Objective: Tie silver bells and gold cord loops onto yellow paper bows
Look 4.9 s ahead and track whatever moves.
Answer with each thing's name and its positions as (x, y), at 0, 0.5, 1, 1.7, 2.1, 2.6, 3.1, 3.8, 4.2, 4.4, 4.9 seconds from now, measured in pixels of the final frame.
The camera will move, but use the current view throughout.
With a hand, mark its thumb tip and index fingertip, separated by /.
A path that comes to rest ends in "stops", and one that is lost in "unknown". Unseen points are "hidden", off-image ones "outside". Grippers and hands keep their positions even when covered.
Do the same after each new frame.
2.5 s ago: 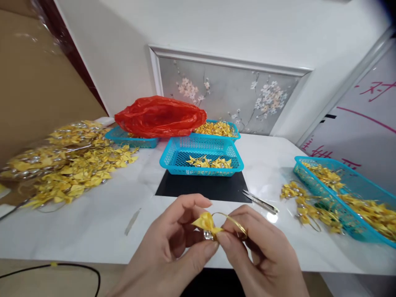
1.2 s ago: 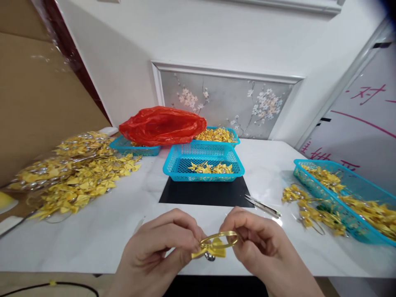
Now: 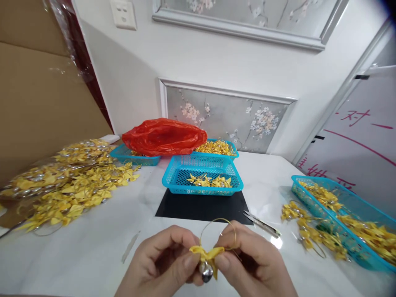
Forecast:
yellow bow with silver bell and gold cord: (207, 257) (207, 248) (212, 247) (218, 258) (209, 252) (177, 237) (196, 240) (210, 268) (208, 260) (208, 257) (213, 258)
right hand: (215, 254)/(213, 264) (219, 240)/(219, 255) (220, 239)/(221, 257) (242, 237)/(228, 233) (232, 256)/(224, 273) (230, 255)/(207, 253) (240, 258)/(210, 281) (236, 267)/(214, 268) (230, 272)/(213, 275) (232, 269)/(212, 270) (232, 267)/(216, 274)

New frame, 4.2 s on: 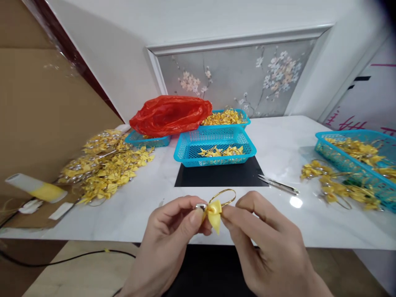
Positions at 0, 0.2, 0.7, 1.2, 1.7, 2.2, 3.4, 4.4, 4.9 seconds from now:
yellow bow with silver bell and gold cord: (212, 213) (213, 210) (218, 211) (218, 215) (220, 217) (219, 219) (220, 221) (208, 204) (188, 196)
left hand: (206, 210)/(207, 206) (207, 208)/(208, 205) (211, 207)/(213, 209) (210, 209)/(214, 214) (213, 211)/(217, 222) (214, 212)/(217, 222) (222, 223)/(222, 222) (209, 208)/(211, 207) (190, 200)/(188, 197)
right hand: (235, 220)/(218, 223) (236, 218)/(217, 219) (237, 217)/(221, 223) (238, 217)/(218, 220) (237, 216)/(221, 224) (234, 217)/(218, 222) (235, 216)/(222, 221) (222, 252)/(203, 272) unknown

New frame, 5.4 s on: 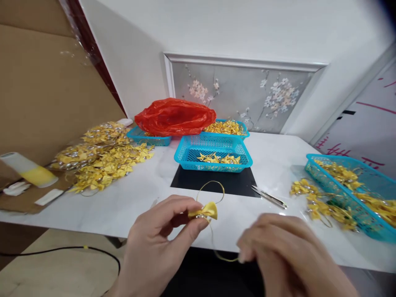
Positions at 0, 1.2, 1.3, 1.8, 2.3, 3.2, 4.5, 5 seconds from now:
yellow bow with silver bell and gold cord: (205, 213) (208, 214) (209, 214) (213, 213) stops
left hand: (201, 218)/(205, 210) (201, 218)/(202, 212) (201, 220)/(205, 216) (200, 220)/(209, 222) (200, 222)/(209, 222) (215, 215)/(208, 209) (210, 216)/(210, 214) (213, 215)/(215, 222)

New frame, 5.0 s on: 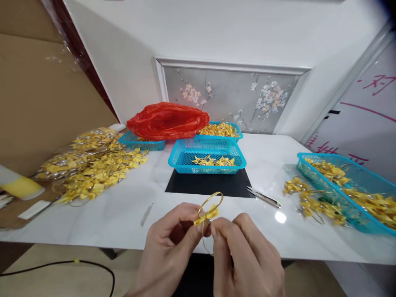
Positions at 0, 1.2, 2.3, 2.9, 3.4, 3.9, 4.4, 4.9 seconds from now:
yellow bow with silver bell and gold cord: (207, 216) (215, 234) (217, 239) (213, 243) (216, 251) (212, 246) (208, 242) (211, 238)
left hand: (206, 220)/(208, 227) (215, 233)/(218, 238) (222, 241)/(220, 246) (219, 250)/(211, 235) (224, 270)/(221, 253) (219, 260)/(216, 242) (211, 255)/(211, 238) (218, 245)/(214, 229)
right hand: (219, 228)/(211, 234) (226, 210)/(223, 223) (218, 224)/(219, 233) (216, 230)/(217, 234) (229, 194)/(231, 200) (283, 182)/(286, 193) (286, 184)/(288, 190) (270, 196)/(274, 190)

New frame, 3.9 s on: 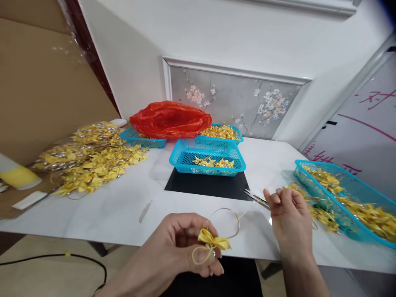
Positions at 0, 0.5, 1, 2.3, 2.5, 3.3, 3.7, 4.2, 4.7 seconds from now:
yellow bow with silver bell and gold cord: (213, 243) (209, 239) (212, 236) (201, 220) (205, 226) (200, 214) (199, 221) (199, 213) (196, 210)
left hand: (220, 256)/(217, 240) (213, 251)/(212, 236) (219, 243)/(215, 228) (212, 225)/(215, 213) (206, 216)/(203, 200) (196, 221)/(208, 215) (199, 224)/(204, 219) (196, 217)/(206, 226) (197, 210)/(200, 228)
right hand: (282, 186)/(284, 197) (285, 188)/(285, 195) (269, 199)/(273, 193) (218, 224)/(204, 235) (225, 216)/(216, 216) (210, 230)/(199, 241) (215, 231)/(209, 246) (189, 256)/(177, 267) (219, 233)/(206, 235)

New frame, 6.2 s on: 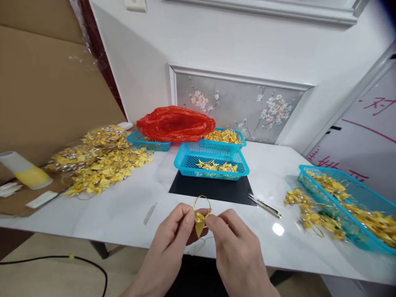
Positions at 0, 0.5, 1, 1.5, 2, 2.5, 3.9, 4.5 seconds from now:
yellow bow with silver bell and gold cord: (200, 223) (203, 220) (200, 213) (201, 213) (204, 220) (208, 219) (210, 226) (211, 239)
left hand: (198, 210)/(200, 227) (204, 218)/(204, 233) (204, 220)/(209, 224) (201, 215)/(203, 229) (204, 217)/(206, 231) (200, 214)/(199, 230) (201, 210)/(199, 227) (204, 214)/(201, 230)
right hand: (220, 225)/(202, 223) (212, 221)/(202, 226) (209, 219)/(197, 217) (206, 217)/(200, 225) (207, 213)/(207, 219) (238, 188)/(240, 192) (221, 227)/(214, 220) (214, 226)/(216, 237)

